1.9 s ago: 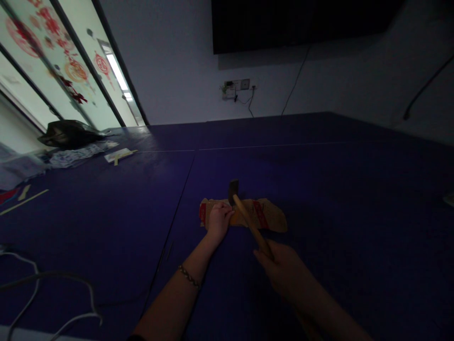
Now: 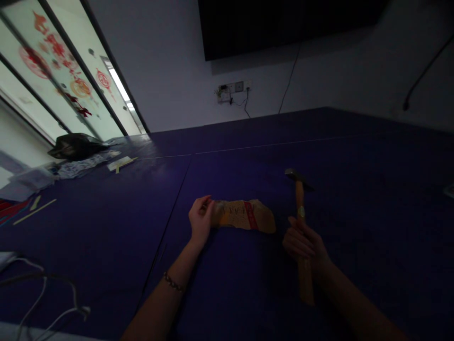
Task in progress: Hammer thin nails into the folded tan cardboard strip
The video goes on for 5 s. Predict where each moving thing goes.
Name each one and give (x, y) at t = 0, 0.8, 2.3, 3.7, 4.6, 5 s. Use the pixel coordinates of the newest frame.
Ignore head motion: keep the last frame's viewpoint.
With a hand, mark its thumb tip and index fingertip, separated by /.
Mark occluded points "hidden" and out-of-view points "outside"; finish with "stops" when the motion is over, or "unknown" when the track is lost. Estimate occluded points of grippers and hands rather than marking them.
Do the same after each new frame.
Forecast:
wooden-handled hammer: (302, 227) (299, 228) (292, 235) (289, 236) (284, 235) (282, 235)
thin metal nail: hidden hidden (176, 237) (206, 210) (217, 208) (220, 209)
left hand: (212, 202)/(212, 198) (168, 292)/(175, 272) (167, 251)/(177, 245) (205, 217)/(205, 211) (217, 210)/(220, 211) (218, 210)/(221, 210)
right hand: (295, 221)/(302, 233) (289, 223)/(296, 234) (282, 227)/(289, 236) (279, 230)/(285, 236) (276, 231)/(279, 236) (274, 232)/(277, 238)

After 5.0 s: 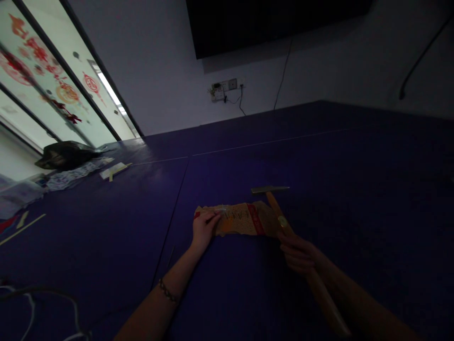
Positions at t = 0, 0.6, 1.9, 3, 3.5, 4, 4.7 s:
wooden-handled hammer: (292, 241) (291, 241) (289, 242) (242, 250) (240, 251) (250, 270) (235, 261)
right hand: (283, 237)/(285, 244) (281, 239)/(280, 242) (280, 241)/(277, 243) (232, 242)/(237, 262) (228, 250)/(235, 271) (239, 281)/(252, 310) (224, 254)/(234, 277)

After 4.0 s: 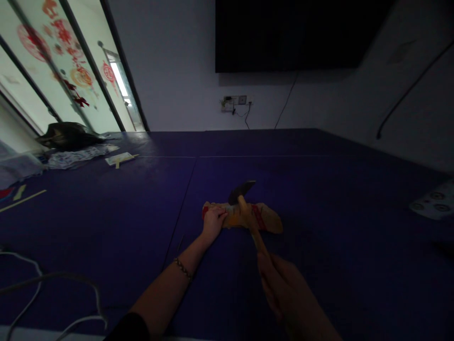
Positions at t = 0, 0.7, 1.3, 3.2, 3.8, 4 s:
wooden-handled hammer: (261, 249) (244, 246) (246, 242) (298, 238) stops
thin metal nail: hidden hidden hidden hidden (200, 219) (207, 211)
right hand: (253, 256)/(260, 281) (235, 239)/(242, 260) (235, 237)/(241, 258) (292, 229)/(296, 241) (289, 228)/(294, 241) (288, 227)/(293, 241)

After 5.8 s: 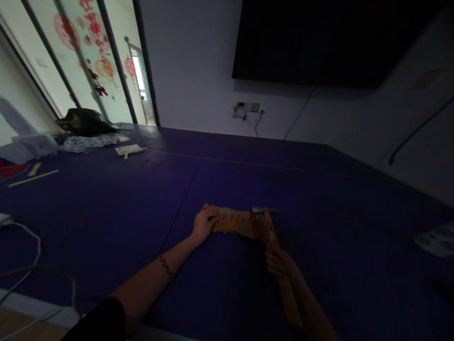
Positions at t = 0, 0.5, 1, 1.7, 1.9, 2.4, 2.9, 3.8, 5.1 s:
wooden-handled hammer: (277, 256) (277, 256) (277, 256) (235, 248) (236, 247) (233, 250) (231, 250) (342, 254) (339, 254)
left hand: (217, 218)/(219, 219) (217, 216)/(220, 217) (217, 216)/(219, 218) (218, 216)/(220, 219) (219, 217)/(220, 220) (218, 218)/(220, 221) (218, 218)/(221, 219) (224, 221)/(215, 202) (223, 219)/(214, 201)
right hand: (268, 243)/(269, 258) (265, 241)/(268, 258) (266, 241)/(268, 257) (227, 238)/(230, 254) (229, 237)/(230, 254) (225, 239)/(228, 256) (221, 239)/(225, 257) (329, 247)/(337, 260) (328, 246)/(336, 256)

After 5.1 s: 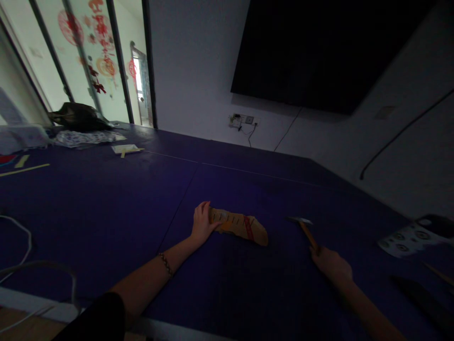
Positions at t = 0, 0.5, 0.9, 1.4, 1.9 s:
left hand: (219, 221)/(211, 203) (219, 222)/(211, 203) (220, 222)/(220, 219) (234, 273)/(236, 251) (234, 276)/(243, 259)
right hand: (310, 248)/(317, 257) (311, 249)/(317, 258) (292, 235)/(295, 240) (239, 264)/(226, 262) (233, 274)/(220, 265)

